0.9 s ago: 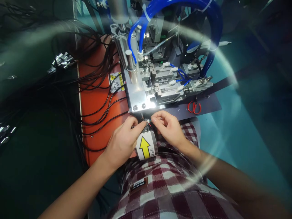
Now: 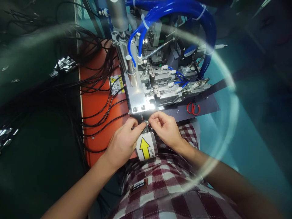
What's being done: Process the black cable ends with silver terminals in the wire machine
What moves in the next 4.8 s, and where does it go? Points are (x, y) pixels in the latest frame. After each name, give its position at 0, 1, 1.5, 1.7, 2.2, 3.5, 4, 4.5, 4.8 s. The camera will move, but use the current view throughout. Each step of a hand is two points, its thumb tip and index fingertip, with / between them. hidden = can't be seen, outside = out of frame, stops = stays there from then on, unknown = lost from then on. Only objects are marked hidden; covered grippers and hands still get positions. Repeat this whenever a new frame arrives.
black cable with stripped end: (98, 152) (102, 153) (98, 157) (99, 157) (100, 156) (100, 152) (108, 165) (101, 170) (99, 167)
left hand: (140, 130)/(146, 125) (136, 133)/(147, 122) (139, 130)/(146, 125) (140, 129)/(146, 124) (140, 134)/(147, 124) (139, 133)/(148, 123) (139, 135)/(146, 124) (136, 136)/(144, 125) (131, 151)/(129, 132)
right hand: (150, 120)/(150, 123) (152, 119)/(152, 124) (150, 127)/(150, 130) (153, 125)/(152, 128) (152, 120)/(153, 125) (149, 117)/(151, 123) stops

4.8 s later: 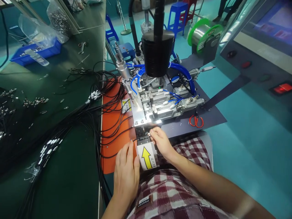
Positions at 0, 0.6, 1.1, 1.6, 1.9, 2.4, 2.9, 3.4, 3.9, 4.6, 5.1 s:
black cable with stripped end: (111, 156) (117, 138) stops
black cable with stripped end: hidden hidden hidden (106, 195) (108, 191) (133, 157) (121, 152) (136, 157) (140, 147) stops
loose black cables: hidden hidden hidden (109, 216) (118, 208) (143, 192) (141, 191) stops
left hand: (135, 158)/(133, 141) (129, 154)/(133, 140) (129, 142)/(130, 131) (109, 193)/(115, 193) (108, 190)/(106, 192) (129, 158)/(133, 160) (117, 157)/(116, 165) (142, 158)/(144, 147) (149, 144)/(152, 142) (150, 146)/(147, 149) (149, 145)/(145, 148)
right hand: (150, 129)/(152, 136) (173, 133)/(171, 139) (176, 139)/(173, 144) (185, 142)/(186, 150) (167, 158)/(170, 166) (165, 144)/(154, 156) (158, 162)/(156, 160) (145, 149)/(147, 150) (151, 141)/(154, 145) (147, 145)/(153, 145) (149, 144)/(152, 148)

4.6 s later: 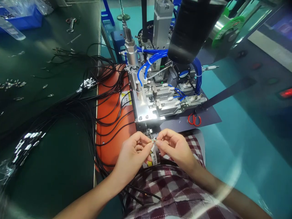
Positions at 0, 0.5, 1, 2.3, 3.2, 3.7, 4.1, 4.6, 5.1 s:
left hand: (156, 143)/(151, 146) (155, 143)/(150, 145) (155, 145)/(154, 146) (152, 139)/(149, 143) (153, 141)/(149, 144) (157, 151)/(154, 151) (157, 150)/(153, 152) (153, 143)/(150, 146) (151, 140)/(149, 144)
right hand: (153, 142)/(158, 143) (155, 141)/(157, 145) (158, 144)/(160, 147) (152, 139)/(153, 139) (151, 140)/(155, 143) (154, 144)/(156, 147) (153, 146)/(156, 148) (155, 139)/(155, 142) (151, 141)/(153, 143)

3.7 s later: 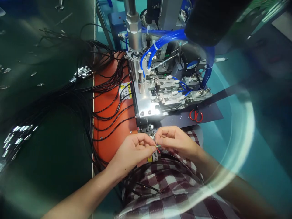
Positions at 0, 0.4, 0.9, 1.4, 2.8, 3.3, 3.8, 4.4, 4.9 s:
black cable with stripped end: (146, 146) (147, 147) (145, 142) stops
left hand: (159, 148)/(155, 148) (159, 148)/(155, 149) (155, 140)/(152, 143) (153, 137)/(150, 141) (156, 137)/(151, 140) (157, 139)/(150, 141) (156, 139)/(151, 141) stops
right hand: (156, 141)/(158, 145) (155, 143)/(157, 145) (157, 136)/(157, 140) (153, 139)/(155, 140) (155, 138)/(155, 140) (155, 139)/(156, 140) (154, 138)/(156, 139) (155, 139)/(155, 141) (154, 137)/(154, 141)

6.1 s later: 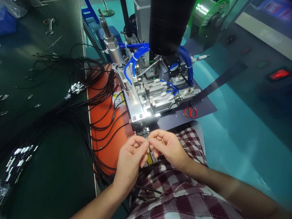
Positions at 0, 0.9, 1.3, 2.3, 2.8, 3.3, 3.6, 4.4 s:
black cable with stripped end: (141, 144) (140, 145) (140, 144) (140, 145) (140, 145) (141, 142) (140, 137) (137, 133)
left hand: (150, 141)/(147, 145) (150, 141)/(148, 145) (150, 141)/(147, 145) (149, 141)/(148, 145) (149, 141)/(148, 145) (149, 139)/(148, 141) (146, 137)/(146, 134) (140, 138)/(147, 130)
right hand: (148, 140)/(149, 142) (149, 142)/(151, 143) (148, 142)/(151, 144) (150, 142)/(152, 145) (150, 141)/(151, 143) (151, 136)/(154, 142) (152, 128)/(156, 133) (148, 126)/(152, 131)

